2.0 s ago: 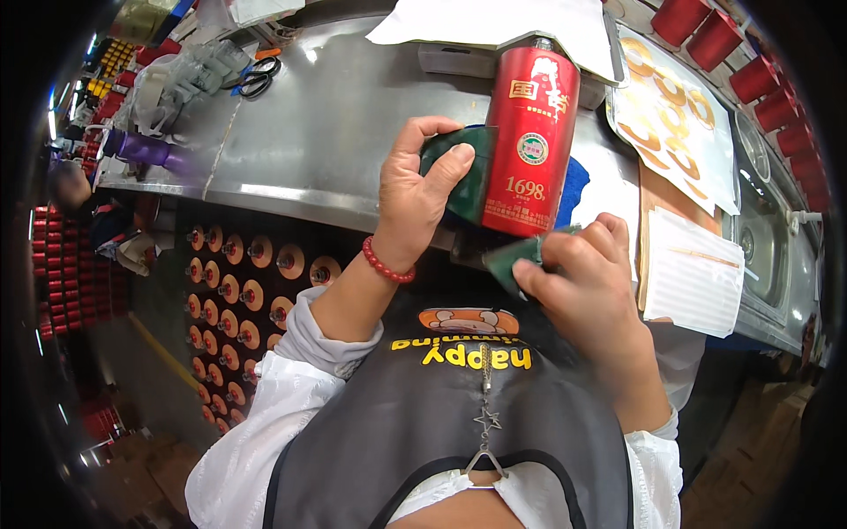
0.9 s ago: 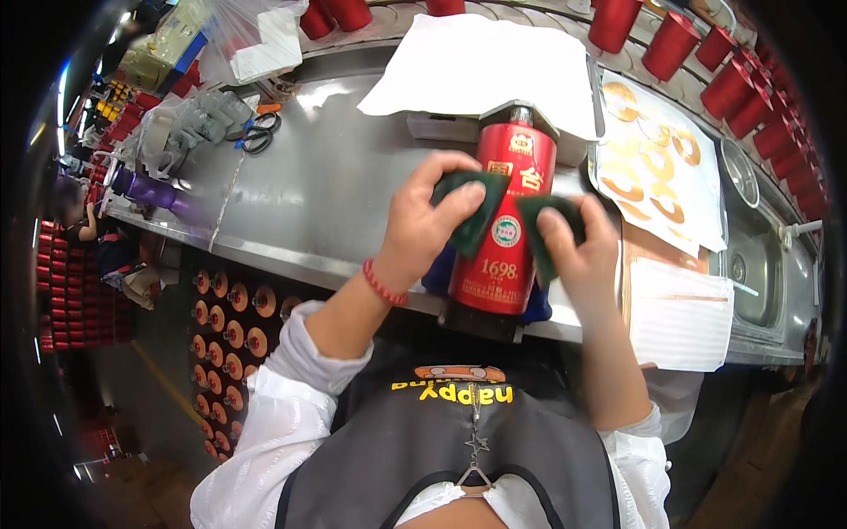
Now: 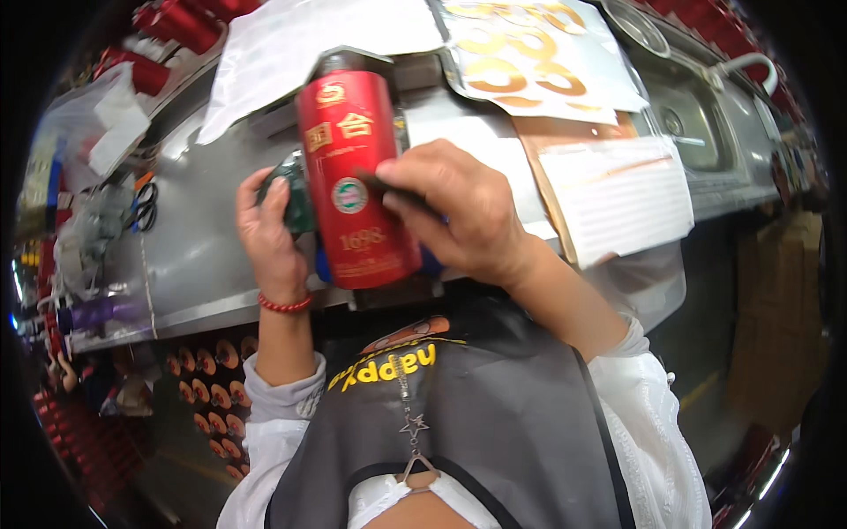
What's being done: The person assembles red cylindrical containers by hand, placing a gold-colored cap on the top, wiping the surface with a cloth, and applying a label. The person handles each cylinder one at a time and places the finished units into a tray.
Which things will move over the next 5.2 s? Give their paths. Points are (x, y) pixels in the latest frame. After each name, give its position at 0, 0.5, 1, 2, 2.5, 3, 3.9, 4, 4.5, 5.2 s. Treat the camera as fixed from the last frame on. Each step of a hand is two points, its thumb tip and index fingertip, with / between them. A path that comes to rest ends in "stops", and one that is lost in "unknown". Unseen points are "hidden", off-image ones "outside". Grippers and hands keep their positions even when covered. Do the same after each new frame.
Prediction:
red cylindrical bottle: (355, 179) (354, 172) (370, 169) (363, 180) stops
rounded dark green scraper: (291, 196) (288, 225) stops
thin gold decal strip: (622, 171) (630, 180) (592, 202) (401, 281) (397, 277) (390, 277) (396, 275) stops
left hand: (278, 179)/(275, 167) (294, 256)/(288, 200) (376, 272)/(321, 210) (385, 287)/(370, 284) (368, 279)/(352, 283) (324, 272)/(353, 285) (363, 275)/(351, 286) stops
right hand: (416, 182)/(407, 148) (625, 190)/(615, 174) (613, 209)/(614, 208) (423, 273)/(442, 260) (421, 261)/(444, 252) (429, 257)/(452, 255) stops

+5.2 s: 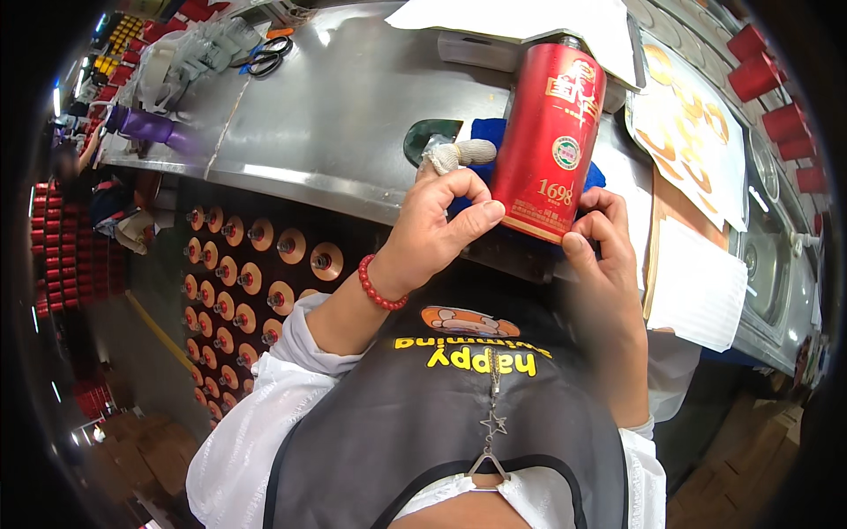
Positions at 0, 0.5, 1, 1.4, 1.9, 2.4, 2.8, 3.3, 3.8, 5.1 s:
thin gold decal strip: (532, 230) (533, 228) (539, 231) (545, 234) (544, 235) (571, 246) (556, 242) (554, 238) (554, 239) (564, 242)
left hand: (498, 215)/(480, 217) (496, 211)/(485, 216) (484, 245)/(495, 205) (483, 245)/(510, 235) (523, 234)/(536, 204) (535, 246)/(569, 240) (501, 258)/(514, 261) (498, 245)/(516, 255) (495, 241)/(513, 257) (513, 243)/(535, 248)
right hand: (560, 236)/(574, 246) (566, 235)/(580, 245) (574, 236)/(585, 248) (582, 228)/(576, 249) (563, 249)/(574, 248) (583, 248)/(588, 257) (587, 254)/(594, 259) (587, 248)/(593, 253) (584, 246)/(593, 257) (576, 245)/(588, 252)

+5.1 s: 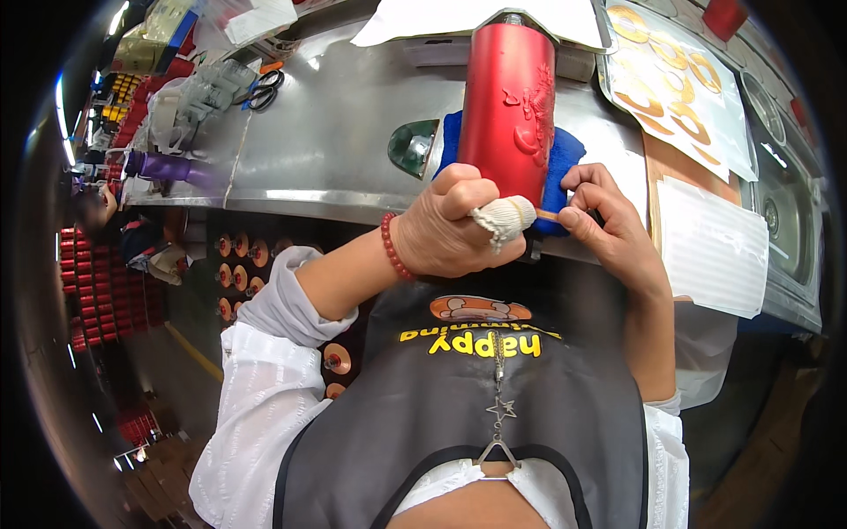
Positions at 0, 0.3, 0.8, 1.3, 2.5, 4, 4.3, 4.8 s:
thin gold decal strip: (545, 216) (530, 212) (528, 211) hidden (520, 212) (483, 210) stops
large white cover paper: (470, 16) (470, 16) (470, 16) (470, 16) (470, 16) (450, 11) stops
left hand: (496, 225)/(513, 226) (486, 228)/(507, 227) (479, 231)/(496, 235) (510, 237)/(522, 224) (481, 230)/(503, 229) (379, 44)/(383, 46) stops
right hand: (558, 216)/(576, 223) (553, 212)/(571, 220) (546, 216)/(568, 221) (542, 215)/(563, 216) (528, 225)/(549, 219) (394, 19)/(369, 22) (392, 13)/(381, 16) (382, 17)/(384, 12)

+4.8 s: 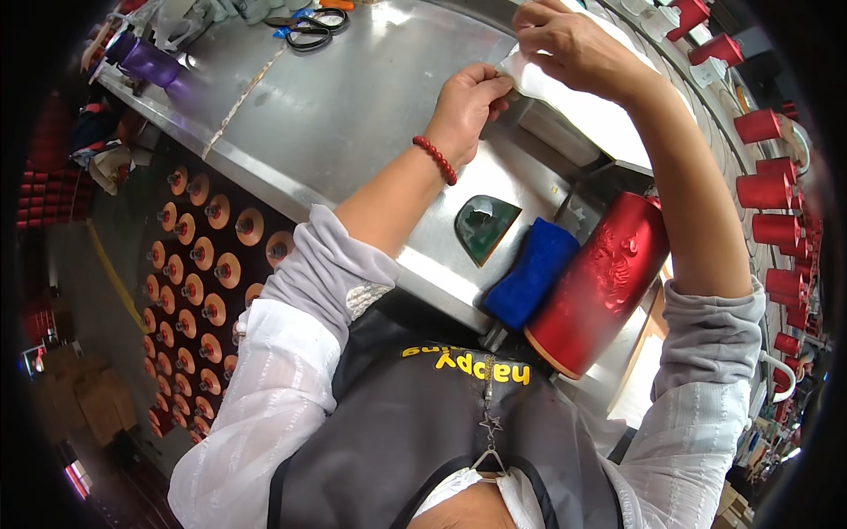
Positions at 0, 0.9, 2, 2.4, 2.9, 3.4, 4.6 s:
large white cover paper: (602, 106) (631, 114) (608, 96) (607, 97) (607, 97) (609, 99) (643, 110)
left hand: (511, 79)/(509, 82) (602, 75)/(592, 45) (530, 75)/(524, 40) (531, 74)/(521, 39) (518, 67)/(515, 45) (516, 59)/(517, 42) (583, 101)/(633, 78)
right hand: (539, 60)/(549, 58) (631, 85)/(634, 82) (531, 70)/(533, 74) (532, 72)/(533, 73) (526, 69)/(531, 72) (531, 74)/(530, 71) (676, 101)/(673, 105)

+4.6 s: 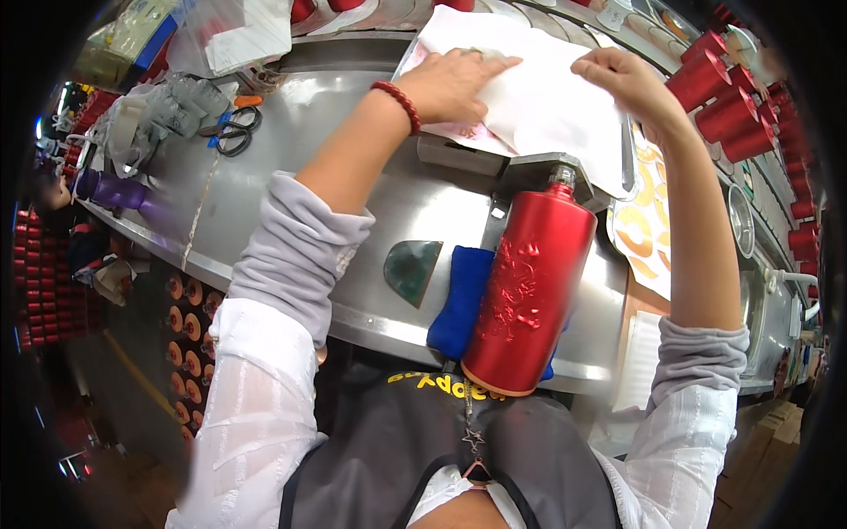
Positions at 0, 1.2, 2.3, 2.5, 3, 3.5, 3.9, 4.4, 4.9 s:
large white cover paper: (536, 90) (523, 75) (582, 94) (573, 91) (586, 51) (577, 34) (699, 349) (689, 446) hidden
small translucent cover paper: (641, 360) (641, 360) (641, 360) (641, 360) (641, 360) (641, 360) (641, 360) (641, 360) (661, 368)
left hand: (479, 109)/(520, 61) (450, 117)/(442, 103) (545, 66)/(531, 67) (531, 38)/(519, 41) (492, 43)/(480, 40) (535, 104)/(537, 93) (497, 111)/(499, 103) (468, 209)/(482, 179) (576, 423)/(581, 417)
right hand: (568, 63)/(573, 68) (552, 79)/(560, 85) (605, 85)/(605, 59) (569, 68)/(579, 48) (622, 17)/(630, 29) outside unknown

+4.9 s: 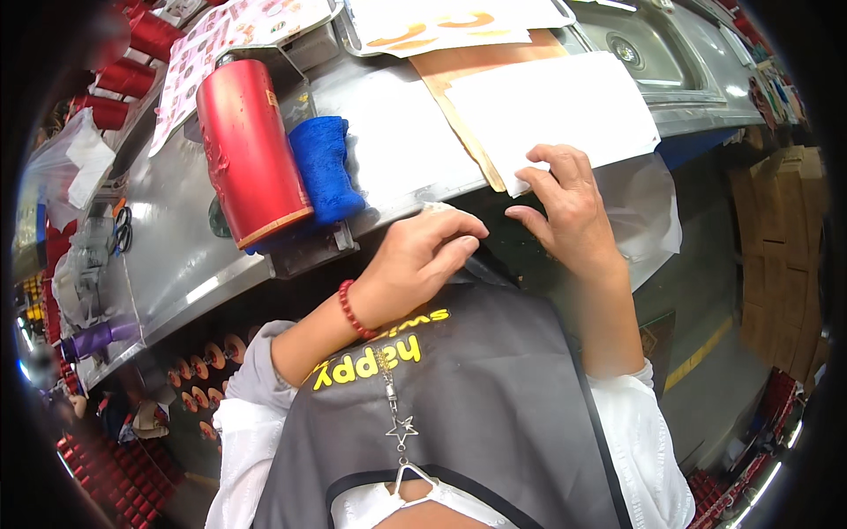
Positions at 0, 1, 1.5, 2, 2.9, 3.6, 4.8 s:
dark green scraper card: hidden hidden (630, 178) hidden hidden (780, 240) hidden
small translucent cover paper: (556, 119) (578, 72) (612, 78) (583, 92) (606, 81) (745, 173) hidden
sheet of gold strip decals: hidden (509, 135) (516, 128) (495, 107) (493, 107) (564, 117) (564, 123)
left hand: (469, 244)/(475, 233) (507, 133)/(515, 143) (490, 135)/(476, 116) (537, 166)/(537, 143) (533, 167)/(537, 147) (518, 190)/(523, 163) (265, 246)/(225, 199)
right hand: (526, 205)/(532, 180) (544, 150)/(554, 148) (602, 145)/(603, 153) (561, 158)/(558, 161) (558, 151)/(547, 153) (752, 205)/(746, 195) (696, 232)/(695, 229)

